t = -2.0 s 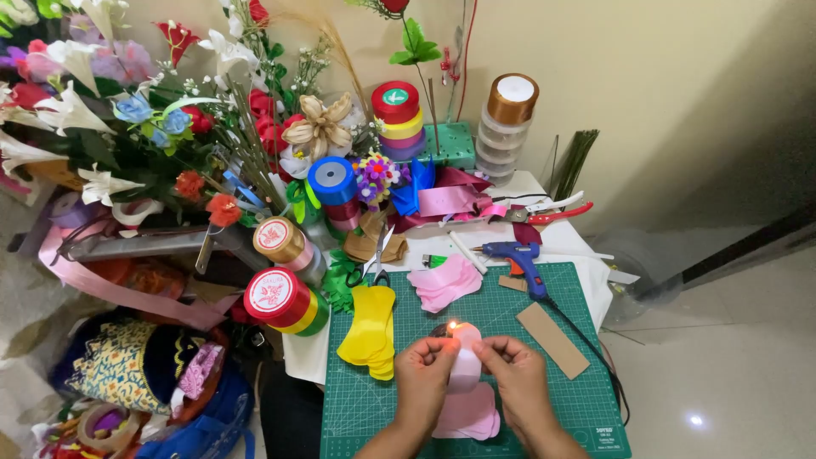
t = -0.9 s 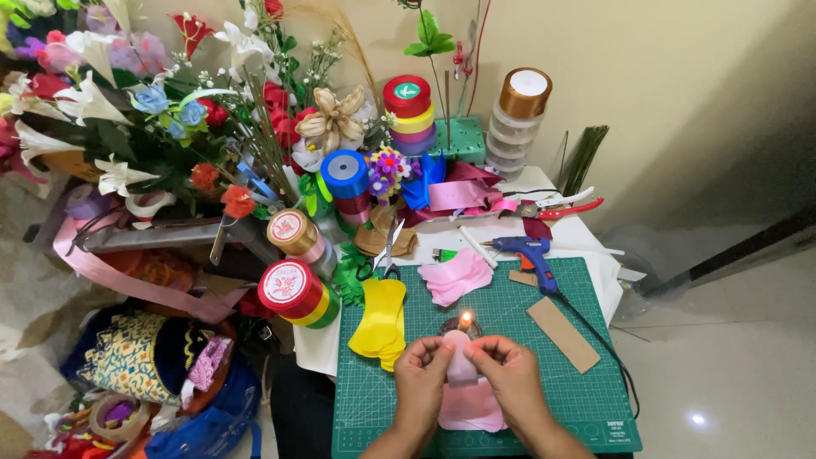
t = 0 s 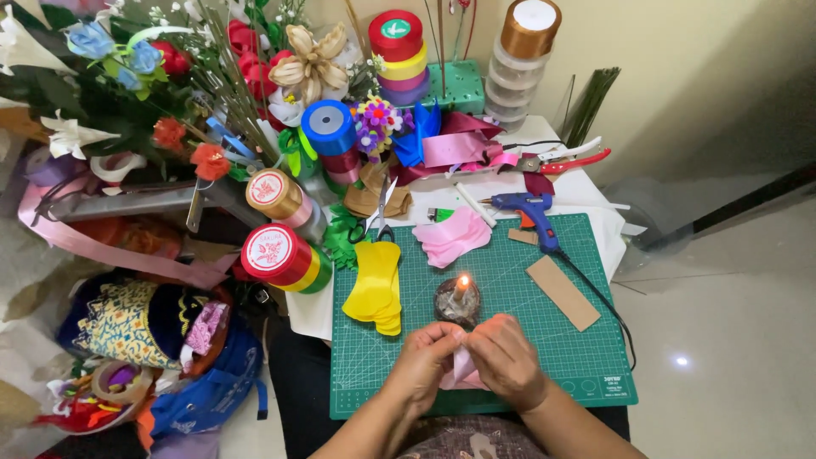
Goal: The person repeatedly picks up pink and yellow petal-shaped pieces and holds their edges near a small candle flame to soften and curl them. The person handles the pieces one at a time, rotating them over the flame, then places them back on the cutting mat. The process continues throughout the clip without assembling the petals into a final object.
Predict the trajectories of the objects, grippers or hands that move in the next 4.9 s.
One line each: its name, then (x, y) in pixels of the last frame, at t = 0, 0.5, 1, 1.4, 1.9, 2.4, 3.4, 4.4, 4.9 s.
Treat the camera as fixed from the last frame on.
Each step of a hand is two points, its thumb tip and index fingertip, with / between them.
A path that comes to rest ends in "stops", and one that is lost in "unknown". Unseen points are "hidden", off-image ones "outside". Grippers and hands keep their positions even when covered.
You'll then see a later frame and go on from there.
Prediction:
pink satin petal: (463, 361) (472, 352) (478, 342) (475, 343) (476, 324) (476, 317) (470, 317) (466, 317) (461, 311)
left hand: (464, 333)/(464, 339) (469, 364)/(461, 360) (469, 351)/(465, 342) (476, 332)/(477, 328) (472, 308)/(475, 313) (472, 302)/(474, 308) (464, 306)/(466, 310) (461, 311)/(456, 317) (452, 306)/(448, 311)
right hand: (467, 345)/(466, 342) (485, 336)/(494, 309) (506, 337)/(505, 338) (479, 336)/(479, 333) (489, 312)/(488, 315) (487, 307)/(487, 309) (482, 306)/(480, 308) (476, 301)/(474, 302) (473, 307)/(470, 308)

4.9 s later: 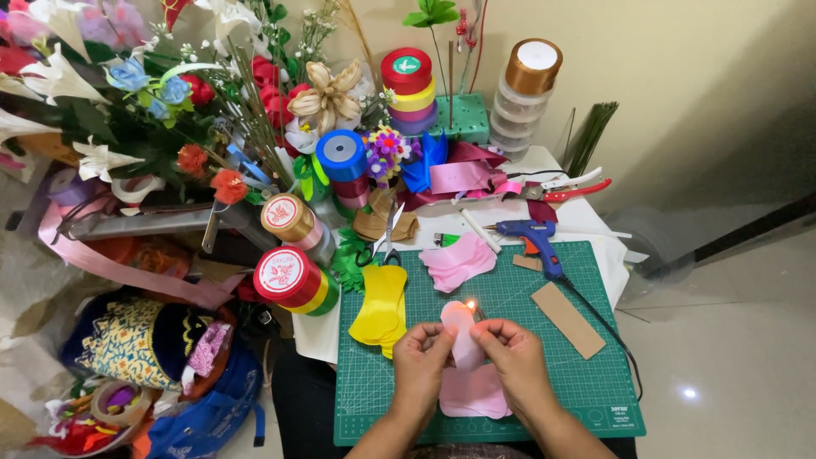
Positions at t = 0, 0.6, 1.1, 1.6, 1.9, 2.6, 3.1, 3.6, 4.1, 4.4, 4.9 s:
pink satin petal: (463, 335) (476, 344) (480, 359) (469, 374) (465, 380) (438, 354) (457, 258) (458, 259) (414, 247) (414, 241) (418, 231)
pink satin petal: hidden hidden hidden hidden hidden (473, 382) (473, 382) (473, 382) (475, 376) (483, 368) (482, 371)
left hand: (454, 330)/(449, 334) (470, 337)/(467, 341) (478, 350)/(478, 347) (471, 348)/(471, 359) (468, 351)/(469, 359) (432, 361)/(435, 357) (430, 262)/(435, 263) (450, 261)/(450, 254) (404, 245)/(404, 230) (426, 275)/(411, 243) (403, 253)/(401, 260)
right hand: (474, 331)/(471, 332) (483, 342)/(484, 345) (487, 340)/(483, 337) (473, 361)/(471, 366) (470, 361)/(471, 360) (487, 347)/(485, 336) (518, 369)/(518, 360) (494, 381)/(499, 362) (507, 372)/(505, 372) stops

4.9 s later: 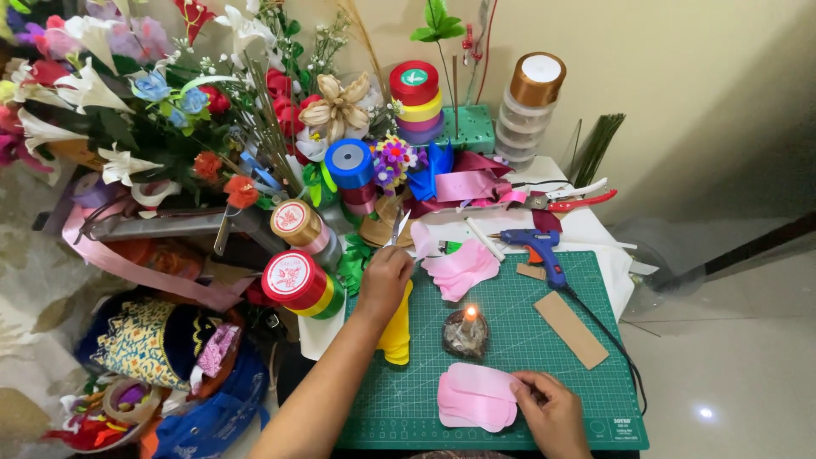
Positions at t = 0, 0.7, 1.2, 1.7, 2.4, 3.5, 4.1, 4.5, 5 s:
pink satin petal: (422, 241) (451, 271) hidden hidden hidden hidden hidden hidden hidden
pink satin petal: (483, 381) (493, 381) (471, 403) (466, 383) (467, 352) (479, 354) (490, 355) (495, 349) (494, 344)
left hand: (407, 262)/(405, 269) (406, 274)/(422, 242) (446, 417)/(456, 375) (468, 365)/(460, 362) (459, 346)/(455, 354) (471, 347)/(467, 354) (480, 346)/(476, 355) (484, 343)/(481, 346) (487, 351)/(486, 351)
right hand: (514, 385)/(511, 378) (524, 383)/(521, 380) (492, 398)/(492, 398) (471, 375)/(469, 371) (473, 340)/(470, 343) (484, 342)/(481, 344) (494, 341)/(491, 344) (501, 335)/(499, 335) (501, 327)/(499, 327)

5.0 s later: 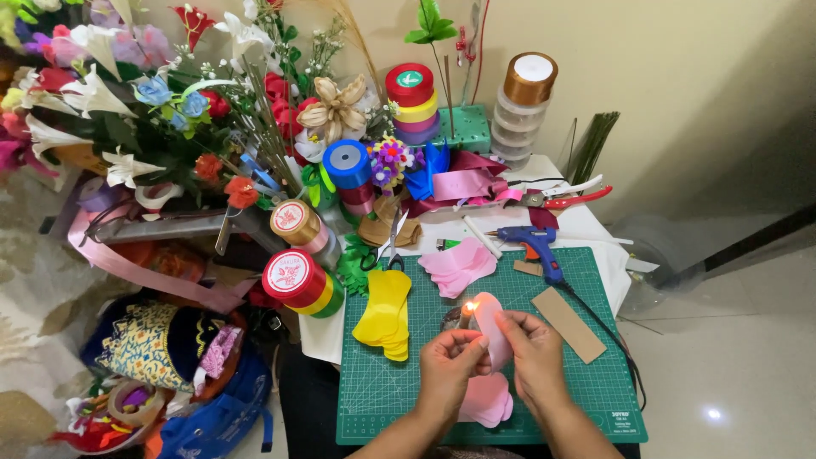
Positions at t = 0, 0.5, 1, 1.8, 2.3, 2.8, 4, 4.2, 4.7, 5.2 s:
pink satin petal: (492, 331) (489, 335) (484, 341) (468, 343) (474, 372) (468, 384) (467, 372) (475, 367) (466, 342) (466, 339)
left hand: (485, 340)/(484, 339) (481, 341)/(479, 343) (474, 343)/(471, 346) (456, 334)/(456, 334) (473, 354)/(469, 358) (469, 354)/(470, 362) (482, 377)/(470, 363) (487, 370)/(477, 355) (459, 332)/(462, 332) (458, 331)/(458, 335)
right hand: (499, 316)/(498, 317) (495, 322)/(495, 323) (488, 329)/(488, 332) (473, 333)/(472, 333) (478, 352)/(476, 353) (472, 366)/(472, 369) (482, 378)/(480, 350) (485, 363)/(485, 365) (472, 330)/(468, 333) (470, 326)/(469, 328)

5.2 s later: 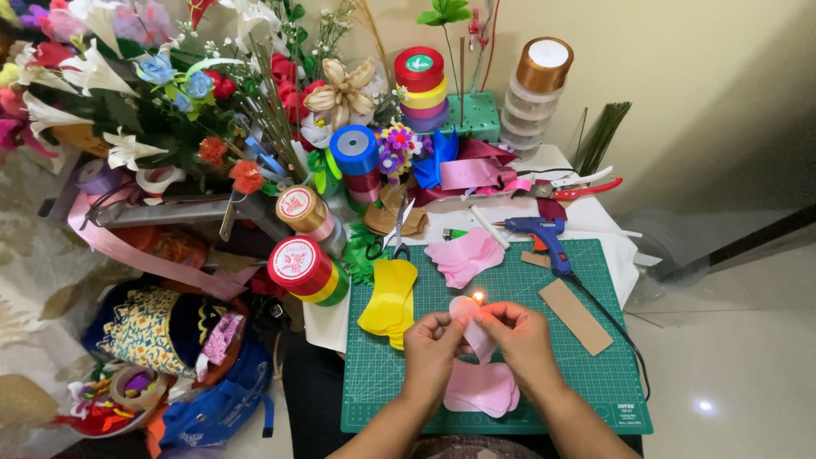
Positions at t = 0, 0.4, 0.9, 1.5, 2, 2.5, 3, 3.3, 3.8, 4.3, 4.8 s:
pink satin petal: (473, 328) (478, 330) (488, 332) (497, 328) (499, 325) (496, 322) (490, 329) (483, 330) (481, 354) (475, 369) (476, 360)
left hand: (464, 319)/(465, 324) (473, 320)/(473, 328) (482, 323)/(482, 332) (490, 324)/(490, 327) (494, 329)/(493, 330) (490, 328)/(489, 321) (488, 336)/(483, 332) (476, 332)/(472, 329) (477, 337)/(477, 341) (476, 337)/(474, 343) (482, 362)/(480, 340)
right hand: (477, 315)/(476, 317) (485, 319)/(484, 321) (494, 322)/(493, 324) (502, 317)/(501, 318) (504, 311)/(504, 312) (503, 308)/(503, 307) (495, 319)/(497, 320) (489, 321)/(489, 321) (484, 332)/(482, 326) (478, 347)/(479, 346) (486, 342)/(487, 329)

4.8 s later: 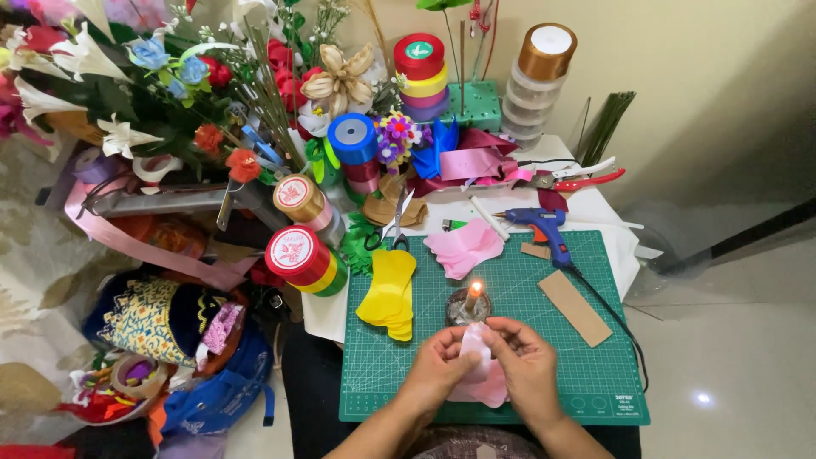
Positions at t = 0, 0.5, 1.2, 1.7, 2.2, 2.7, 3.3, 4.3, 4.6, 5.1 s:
pink satin petal: (476, 353) (413, 285) (472, 244) (472, 244) hidden hidden hidden hidden hidden hidden
pink satin petal: hidden (477, 373) (477, 373) (491, 363) (469, 360) (473, 336) (471, 325) (480, 324) (484, 325) (488, 327)
left hand: (482, 355)/(480, 333) (401, 296)/(407, 287) (460, 253)/(456, 249) (417, 314)/(423, 300) (462, 353)/(459, 356) (470, 331)/(465, 322) (466, 315)/(465, 315) (477, 316)/(474, 314) (481, 316)/(479, 314) (481, 315)/(483, 316)
right hand: (486, 335)/(488, 322) (495, 362)/(496, 350) (503, 364)/(505, 357) (516, 355)/(511, 357) (497, 365)/(492, 355) (482, 328)/(480, 329) (479, 313)/(473, 319) (489, 314)/(484, 319) (492, 316)/(489, 320) (496, 317)/(493, 318)

